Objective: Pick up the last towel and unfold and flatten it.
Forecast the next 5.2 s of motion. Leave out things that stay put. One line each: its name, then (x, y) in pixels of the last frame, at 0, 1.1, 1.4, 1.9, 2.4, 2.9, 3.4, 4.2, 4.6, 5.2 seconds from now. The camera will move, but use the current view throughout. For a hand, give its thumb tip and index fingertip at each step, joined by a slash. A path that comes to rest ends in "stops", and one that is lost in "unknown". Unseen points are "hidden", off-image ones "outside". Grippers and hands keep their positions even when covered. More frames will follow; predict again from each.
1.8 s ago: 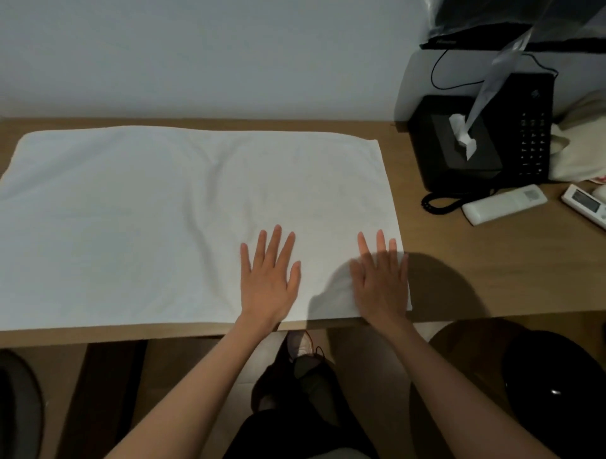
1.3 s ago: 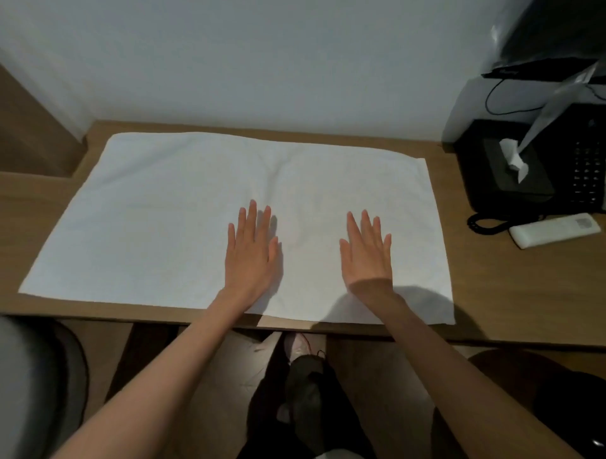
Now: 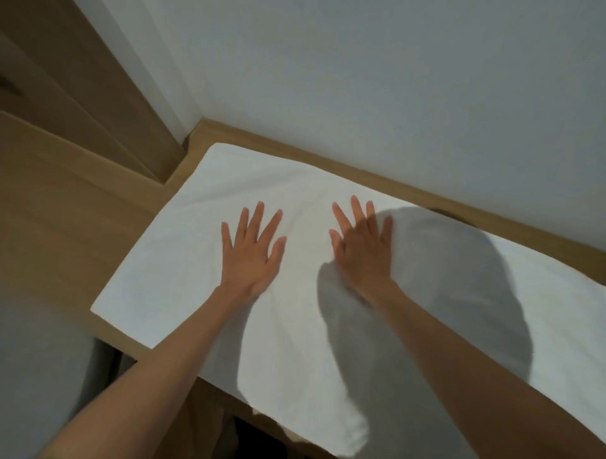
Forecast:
white towel: (365, 298) (365, 298) (365, 298) (365, 298) (341, 326) (361, 342) (412, 330) (406, 323) (410, 328) (377, 382)
left hand: (281, 236)/(277, 208) (226, 174)/(227, 150) (205, 185)/(208, 157) (133, 296)/(112, 267) (107, 314)/(103, 320) (141, 341)/(148, 324) outside outside/(426, 450) outside/(422, 458) outside
right hand: (336, 230)/(338, 203) (256, 208)/(268, 180) (254, 226)/(267, 199) (237, 331)/(247, 296) (229, 370)/(243, 333) (284, 420)/(305, 385) outside outside outside outside

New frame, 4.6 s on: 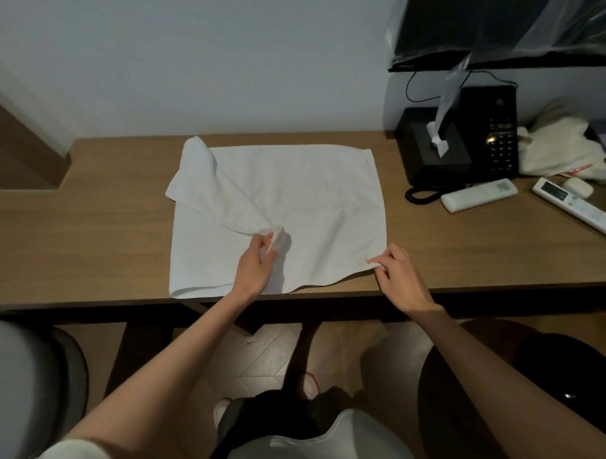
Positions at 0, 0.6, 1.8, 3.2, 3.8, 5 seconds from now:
white towel: (276, 216) (243, 233) (284, 229) (222, 279) (246, 248) (244, 216)
left hand: (278, 244)/(273, 246) (249, 212)/(256, 214) (125, 263)/(145, 263) (94, 243)/(101, 235) (160, 180)/(167, 179) (196, 163)/(184, 148)
right hand: (378, 265)/(370, 260) (260, 221)/(266, 200) (366, 151)/(372, 140) (323, 226)/(320, 222) (307, 170)/(308, 168) (276, 154)/(288, 138)

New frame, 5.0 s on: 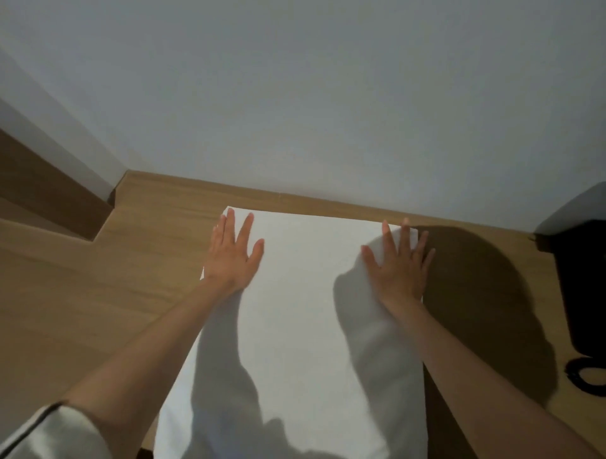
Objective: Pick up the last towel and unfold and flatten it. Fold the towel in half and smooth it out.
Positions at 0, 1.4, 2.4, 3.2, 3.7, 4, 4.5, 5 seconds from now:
white towel: (308, 331) (308, 331) (308, 331) (308, 331) (307, 355) (304, 370) (296, 429) (307, 379)
left hand: (258, 240)/(246, 213) (280, 342)/(274, 301) (262, 398)/(250, 354) outside/(217, 440) outside outside outside (151, 332)/(162, 332)
right hand: (367, 247)/(387, 222) (306, 337)/(320, 303) (315, 408)/(326, 369) outside outside outside outside (467, 412)/(460, 404)

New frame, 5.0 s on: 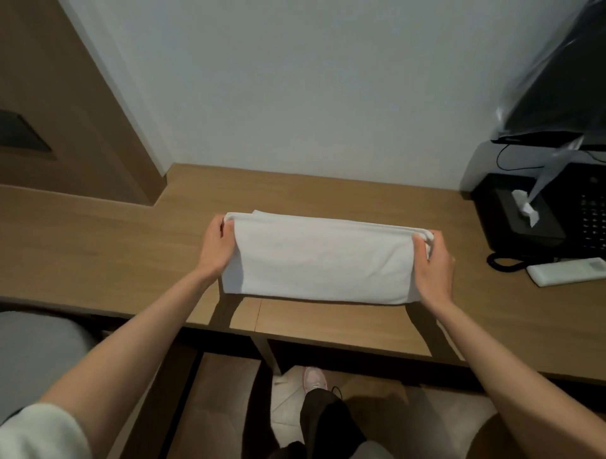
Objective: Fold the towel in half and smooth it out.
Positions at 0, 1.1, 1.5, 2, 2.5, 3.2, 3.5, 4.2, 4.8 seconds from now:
white towel: (326, 260) (327, 254) (326, 253) (326, 253) (326, 253) (326, 253) (325, 254) (321, 255) (303, 302)
left hand: (233, 218)/(236, 224) (255, 206)/(251, 219) (286, 217)/(286, 209) (311, 235)/(305, 217) (287, 229)/(268, 211) (275, 234)/(265, 216) (269, 235)/(260, 221) (257, 231)/(255, 218) (220, 274)/(220, 255)
right hand: (417, 235)/(415, 238) (396, 219)/(404, 219) (371, 224)/(373, 213) (339, 241)/(342, 220) (353, 236)/(363, 219) (370, 240)/(378, 225) (380, 245)/(392, 233) (378, 244)/(389, 230) (372, 289)/(385, 269)

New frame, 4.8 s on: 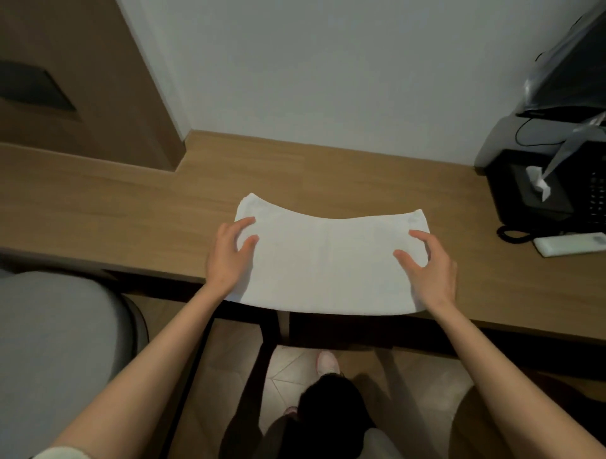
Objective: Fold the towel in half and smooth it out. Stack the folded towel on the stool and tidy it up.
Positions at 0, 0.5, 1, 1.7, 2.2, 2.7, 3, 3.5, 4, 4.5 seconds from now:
white towel: (329, 263) (310, 327) outside outside outside outside outside outside outside outside
left hand: (254, 234)/(253, 217) (212, 317)/(208, 293) outside outside unknown
right hand: (397, 251)/(409, 234) (386, 306)/(398, 282) outside/(376, 430) outside outside outside outside outside outside outside

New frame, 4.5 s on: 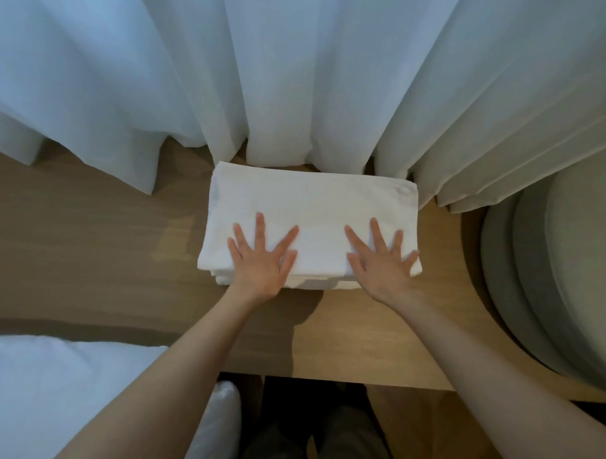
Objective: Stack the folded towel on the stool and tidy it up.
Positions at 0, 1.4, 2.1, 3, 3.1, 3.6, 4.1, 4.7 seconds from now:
left hand: (291, 250)/(289, 222) (349, 313)/(345, 279) (366, 273)/(370, 248) (363, 266)/(381, 246) (361, 265)/(380, 245) (360, 269)/(379, 252) (368, 264)/(377, 246) (354, 278)/(375, 260)
right hand: (351, 251)/(348, 227) (406, 285)/(403, 258) (400, 271)/(399, 254) (387, 280)/(387, 273) (389, 277)/(389, 269) (397, 277)/(412, 271) (400, 268)/(401, 271) (407, 279)/(402, 266)

